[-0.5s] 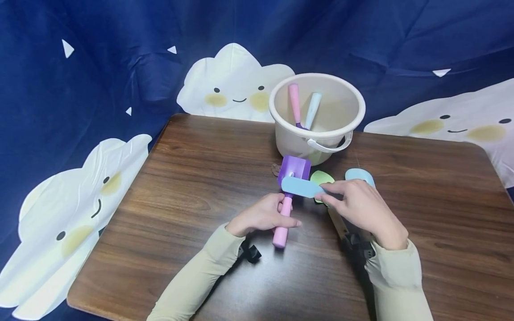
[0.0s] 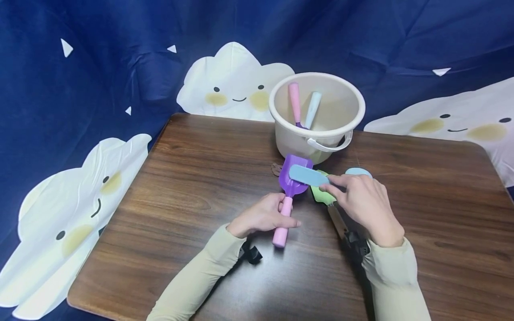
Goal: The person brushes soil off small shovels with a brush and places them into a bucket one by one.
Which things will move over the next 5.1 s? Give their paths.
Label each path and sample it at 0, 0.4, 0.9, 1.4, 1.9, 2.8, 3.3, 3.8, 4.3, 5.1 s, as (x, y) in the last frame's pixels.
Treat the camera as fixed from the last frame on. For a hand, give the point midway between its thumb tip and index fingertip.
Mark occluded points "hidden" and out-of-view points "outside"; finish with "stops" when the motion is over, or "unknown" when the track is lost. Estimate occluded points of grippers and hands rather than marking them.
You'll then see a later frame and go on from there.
purple shovel with pink handle: (290, 194) (293, 198) (292, 200) (295, 199) (292, 197) (295, 202) (283, 186) (294, 188) (300, 201) (296, 205)
light blue brush: (313, 178) (322, 167) (304, 190) (308, 189) (310, 187) (325, 173) (341, 169) (352, 171) (330, 178) (318, 177)
left hand: (300, 219) (302, 222) (303, 222) (304, 223) (303, 220) (300, 227) (288, 207) (298, 199) (310, 215) (311, 224)
right hand: (329, 183) (337, 173) (319, 195) (324, 193) (327, 192) (341, 178) (358, 176) (371, 179) (348, 186) (332, 186)

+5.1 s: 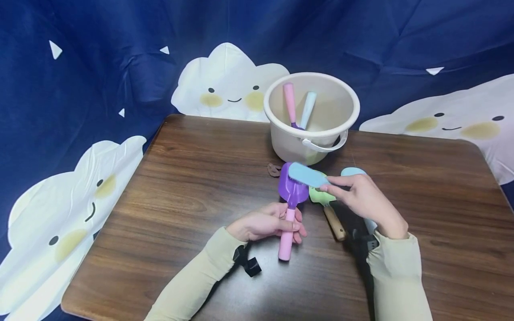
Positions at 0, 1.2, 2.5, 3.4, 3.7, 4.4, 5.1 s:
purple shovel with pink handle: (292, 206) (297, 213) (282, 197) (286, 204) (288, 203) (290, 205) (298, 213)
light blue brush: (313, 177) (309, 179) (311, 185) (298, 198) (307, 182) (298, 194) (324, 173)
left hand: (306, 225) (305, 232) (293, 213) (297, 219) (298, 220) (302, 223) (305, 232)
right hand: (328, 186) (325, 186) (323, 189) (315, 201) (321, 190) (314, 197) (337, 184)

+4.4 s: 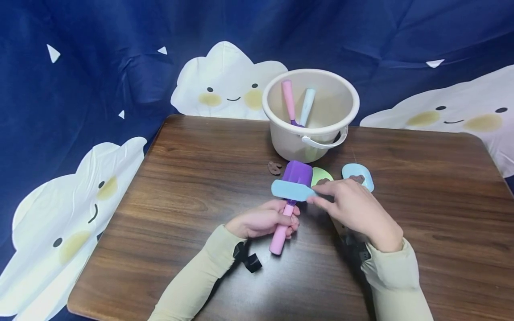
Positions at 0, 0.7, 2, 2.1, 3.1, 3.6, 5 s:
purple shovel with pink handle: (291, 202) (298, 211) (288, 198) (289, 200) (289, 211) (284, 204) (323, 110)
light blue brush: (298, 192) (324, 170) (319, 171) (307, 182) (324, 176) (339, 182) (376, 176)
left hand: (303, 220) (306, 230) (298, 215) (299, 216) (293, 230) (294, 224) (304, 135)
right hand: (315, 195) (338, 180) (332, 186) (322, 190) (342, 192) (355, 196) (391, 186)

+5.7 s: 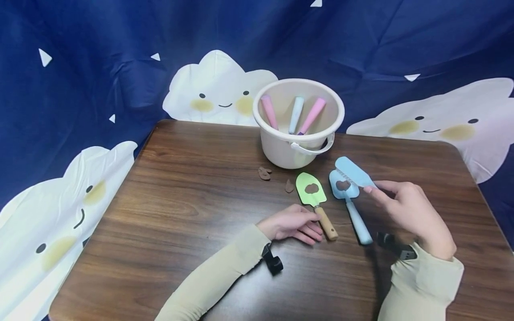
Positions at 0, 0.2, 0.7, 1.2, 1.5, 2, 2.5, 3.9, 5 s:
light blue brush: (358, 176) (358, 176) (353, 179) (339, 183) (326, 185) (314, 189) (302, 194) (298, 196) (303, 190)
green shovel with wooden handle: (316, 204) (316, 204) (316, 204) (309, 205) (308, 209) (294, 204) (291, 202) stops
left hand: (328, 223) (333, 229) (335, 227) (324, 225) (318, 231) (306, 230) (302, 228) (299, 232) (298, 233)
right hand: (373, 186) (371, 188) (367, 192) (354, 194) (340, 191) (330, 196) (315, 198) (310, 200) (316, 194)

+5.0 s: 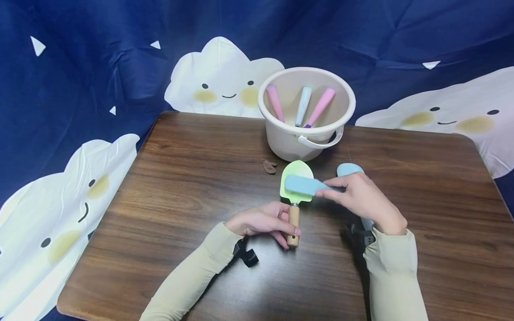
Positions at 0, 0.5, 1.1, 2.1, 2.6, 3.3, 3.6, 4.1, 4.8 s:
light blue brush: (310, 186) (310, 183) (322, 166) (323, 165) (305, 195) (322, 165) (305, 190) (309, 186) (309, 185)
right hand: (324, 191) (323, 186) (333, 174) (336, 171) (320, 202) (335, 172) (320, 196) (323, 189) (324, 193)

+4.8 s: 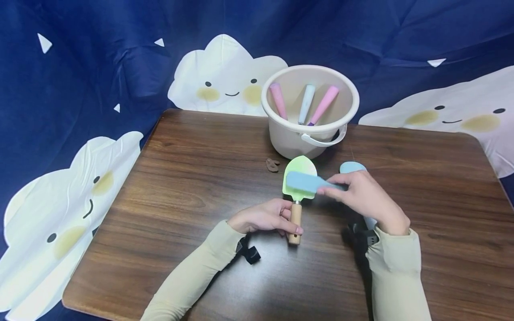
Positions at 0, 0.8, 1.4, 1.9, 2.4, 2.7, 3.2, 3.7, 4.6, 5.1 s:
light blue brush: (312, 184) (327, 167) (308, 194) (327, 166) (315, 192) (324, 176) (324, 172) (311, 189) (307, 190) (317, 175)
right hand: (327, 191) (341, 174) (326, 202) (340, 176) (334, 200) (341, 188) (340, 182) (329, 197) (325, 199) (332, 184)

